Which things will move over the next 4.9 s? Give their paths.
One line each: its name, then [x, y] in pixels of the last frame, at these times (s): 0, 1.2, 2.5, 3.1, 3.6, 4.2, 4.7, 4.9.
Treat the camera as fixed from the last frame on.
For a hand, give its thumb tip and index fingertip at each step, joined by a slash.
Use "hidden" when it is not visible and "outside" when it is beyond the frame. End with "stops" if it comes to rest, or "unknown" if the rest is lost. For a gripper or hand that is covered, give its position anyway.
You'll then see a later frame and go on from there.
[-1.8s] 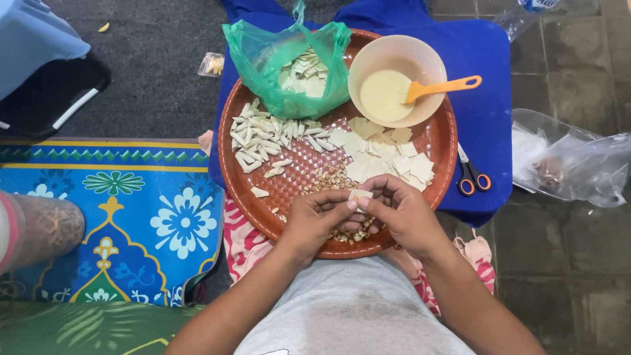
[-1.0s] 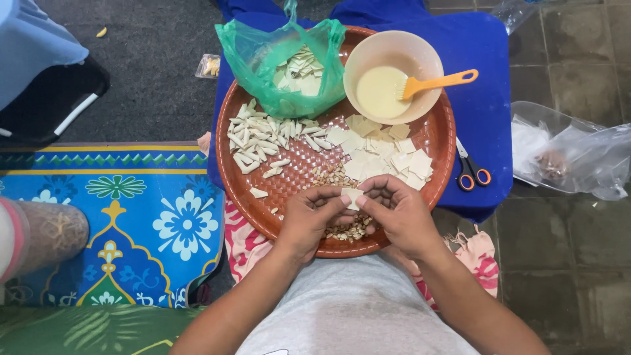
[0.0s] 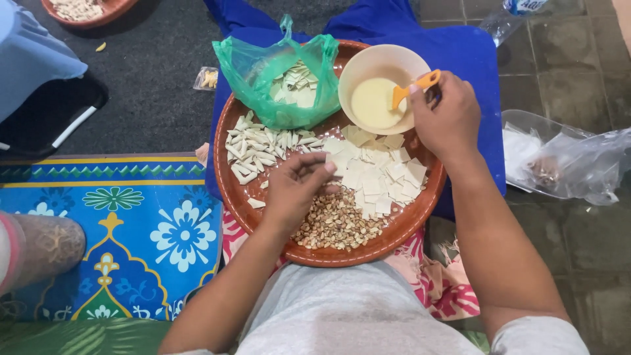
orange pastry brush: [414, 88] [427, 98] [423, 117] [423, 128] [433, 120] [460, 120] [434, 106] [445, 97]
small square pastry wrapper: [337, 164] [372, 98] [382, 94] [381, 109] [389, 105] [374, 128] [377, 120] [378, 110]
left hand: [331, 166]/[325, 156] [365, 96]/[363, 89] [372, 96]/[358, 84] [371, 107]/[354, 97] [381, 106]/[359, 100] [361, 128]/[343, 119] [364, 116]/[347, 107] [365, 104]/[352, 94]
right hand: [411, 91]/[424, 87] [434, 100]/[432, 96] [438, 120]/[435, 114] [437, 131]/[437, 124] [447, 127]/[445, 119] [493, 121]/[481, 114] [443, 110]/[434, 111] [473, 99]/[462, 98]

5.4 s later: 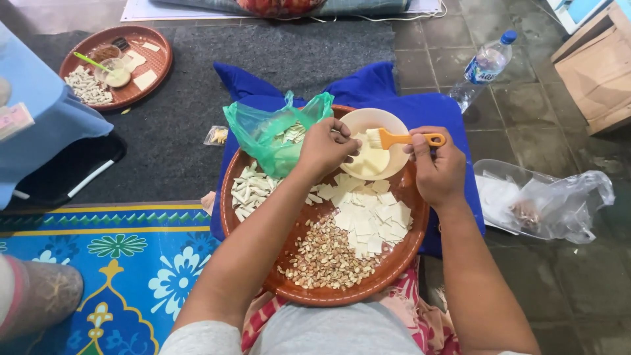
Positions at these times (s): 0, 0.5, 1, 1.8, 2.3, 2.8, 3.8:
orange pastry brush: [402, 139] [406, 144] [394, 151] stops
small square pastry wrapper: [365, 147] [363, 152] [355, 154] [352, 176] [342, 208] [345, 212] [346, 217]
translucent plastic bowl of batter: [373, 144] [373, 144] [371, 149] [355, 138] stops
left hand: [357, 142]/[347, 137] [353, 148]/[342, 142] [347, 150]/[336, 145] [345, 176]/[334, 175] [340, 209]/[330, 208] [338, 221]/[335, 209] [341, 225]/[330, 213]
right hand: [418, 135]/[412, 135] [421, 141]/[417, 140] [395, 167]/[407, 148] [390, 176]/[401, 189] [350, 212]/[350, 199] [349, 214]/[345, 205] [348, 220]/[347, 212]

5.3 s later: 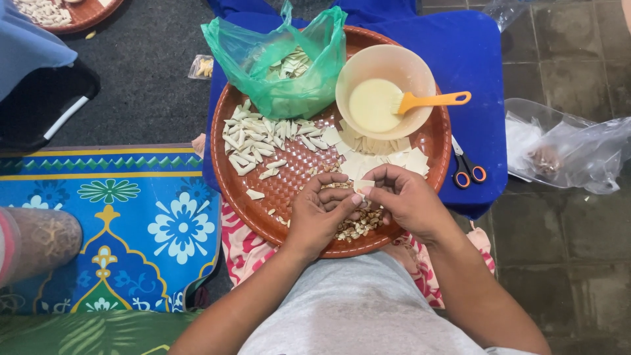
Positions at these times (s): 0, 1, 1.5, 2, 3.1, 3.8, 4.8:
small square pastry wrapper: [363, 188] [358, 191] [357, 190] [357, 188] [359, 188] [354, 189] [351, 185]
left hand: [358, 197]/[345, 180] [352, 198]/[337, 182] [352, 197]/[334, 181] [351, 196]/[335, 176] [352, 197]/[342, 181] [354, 200]/[341, 180] [352, 192]/[330, 175]
right hand: [366, 192]/[365, 183] [365, 198]/[366, 191] [362, 200]/[363, 193] [360, 199]/[359, 192] [363, 201]/[358, 193] [369, 209]/[352, 193] [370, 212]/[354, 185]

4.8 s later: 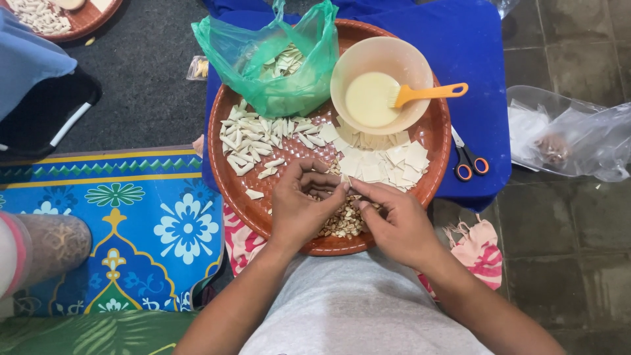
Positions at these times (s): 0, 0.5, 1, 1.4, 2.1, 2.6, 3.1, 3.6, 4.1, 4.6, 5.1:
small square pastry wrapper: [346, 181] [348, 180] [349, 181] [352, 181] [353, 181] [321, 189] [318, 192] [343, 192] [345, 190] [320, 193] [242, 166]
left hand: [348, 189]/[325, 172] [348, 188]/[329, 170] [350, 189]/[328, 169] [356, 188]/[337, 174] [353, 186]/[341, 174] [323, 193]/[323, 154] [313, 194]/[321, 153] [337, 193]/[334, 171] [344, 201]/[342, 183] [318, 198]/[323, 184] [240, 171]/[242, 165]
right hand: [366, 208]/[349, 181] [365, 207]/[351, 179] [363, 204]/[352, 178] [363, 204]/[349, 176] [364, 205]/[350, 175] [374, 195]/[360, 170] [371, 194]/[357, 179] [351, 200]/[348, 185] [351, 196]/[352, 182] [393, 189]/[390, 182] [388, 194]/[383, 193]

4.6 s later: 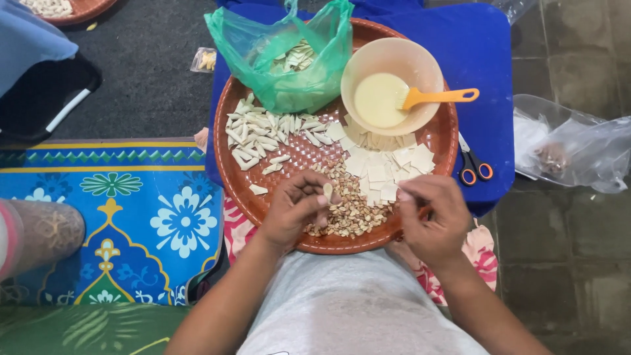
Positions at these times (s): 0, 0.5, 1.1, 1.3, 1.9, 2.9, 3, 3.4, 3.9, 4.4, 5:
small square pastry wrapper: [327, 192] [248, 161] [260, 154] [258, 155] [281, 142] [296, 144] [314, 157] [353, 189] stops
left hand: [326, 198]/[331, 183] [246, 167]/[248, 161] [252, 157]/[259, 150] [250, 158]/[254, 149] [285, 144]/[272, 123] [290, 144]/[290, 141] [304, 156]/[305, 151] [343, 187]/[345, 177] [342, 198]/[342, 176] [344, 197]/[341, 179] [347, 194]/[341, 180]
right hand: [403, 191]/[400, 184] [396, 196]/[392, 195] [394, 196]/[388, 195] [394, 198]/[389, 197] [395, 198]/[389, 197] [380, 200]/[373, 194] [363, 197]/[362, 176] [359, 200]/[356, 178] [361, 201]/[362, 184] [359, 200]/[360, 186] [356, 198]/[360, 182]

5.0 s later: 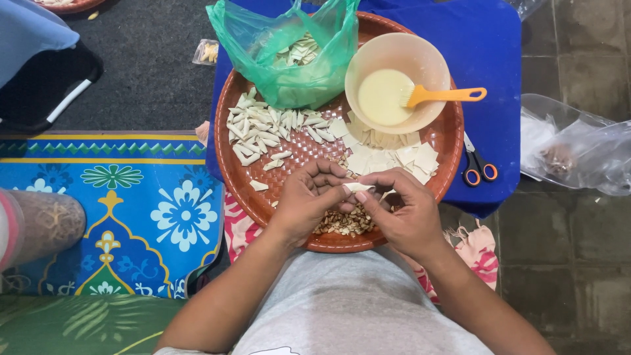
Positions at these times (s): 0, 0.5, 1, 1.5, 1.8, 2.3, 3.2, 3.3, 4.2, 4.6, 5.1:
small square pastry wrapper: [358, 187] [360, 190] [314, 156] [299, 142] stops
left hand: [349, 190]/[343, 175] [352, 192]/[345, 177] [311, 162]/[304, 147] [296, 148]/[294, 140] [325, 192]/[326, 175] [351, 202]/[353, 192] [348, 210]/[350, 207] [348, 210]/[347, 206] [333, 215]/[335, 208] [324, 200]/[326, 192] [328, 204]/[329, 194]
right hand: [359, 194]/[363, 178] [359, 196]/[363, 181] [372, 194]/[378, 175] [395, 181]/[397, 171] [448, 160]/[437, 184] [431, 175]/[425, 195] [467, 164]/[452, 184] [472, 164]/[456, 185] [422, 168]/[421, 161] [399, 209]/[400, 212] [366, 208]/[366, 201]

